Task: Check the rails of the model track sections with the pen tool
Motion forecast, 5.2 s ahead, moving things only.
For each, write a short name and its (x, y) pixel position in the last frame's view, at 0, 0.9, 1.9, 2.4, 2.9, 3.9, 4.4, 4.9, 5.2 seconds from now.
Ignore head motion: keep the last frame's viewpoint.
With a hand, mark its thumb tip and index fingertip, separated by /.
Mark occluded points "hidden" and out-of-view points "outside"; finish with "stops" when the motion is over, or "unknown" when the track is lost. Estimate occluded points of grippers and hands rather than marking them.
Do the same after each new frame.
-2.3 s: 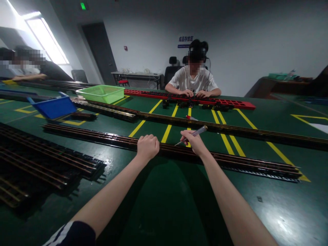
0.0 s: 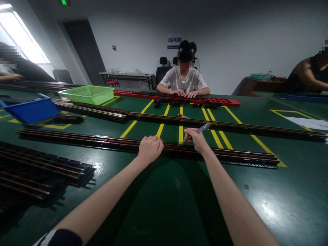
gray pen tool: (197, 132) (196, 133) (196, 134) (201, 135) (205, 134) stops
left hand: (162, 141)/(161, 145) (162, 141)/(161, 145) (174, 142)/(171, 146) stops
right hand: (183, 129)/(185, 138) (183, 130)/(185, 139) (183, 131)/(185, 140) (186, 132)/(188, 140) (191, 130)/(194, 140) stops

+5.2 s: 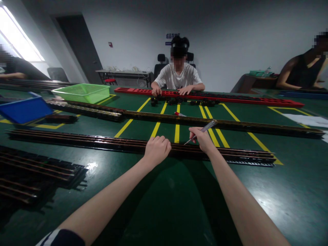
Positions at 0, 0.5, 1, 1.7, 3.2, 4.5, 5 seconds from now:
gray pen tool: (202, 131) (200, 130) (193, 129) (183, 130) (191, 134) (197, 132) (196, 132)
long black model track section: (149, 148) (149, 148) (144, 146) (138, 146) stops
left hand: (170, 142)/(168, 145) (170, 142)/(168, 145) (163, 140)/(162, 145) stops
right hand: (188, 128)/(191, 138) (188, 127)/(191, 138) (180, 127)/(183, 136) (172, 127)/(173, 137) (177, 131)/(180, 139) (182, 130)/(185, 140) (182, 129)/(185, 139)

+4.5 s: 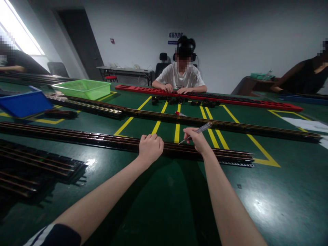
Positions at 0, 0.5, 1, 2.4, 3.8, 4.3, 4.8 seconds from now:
gray pen tool: (197, 132) (196, 132) (196, 132) (195, 130) (187, 131) (190, 132) (195, 132)
right hand: (183, 129)/(185, 139) (183, 129)/(185, 139) (183, 129)/(186, 139) (182, 128)/(185, 138) (175, 128)/(176, 137) (177, 129)/(180, 137) (181, 128)/(184, 137)

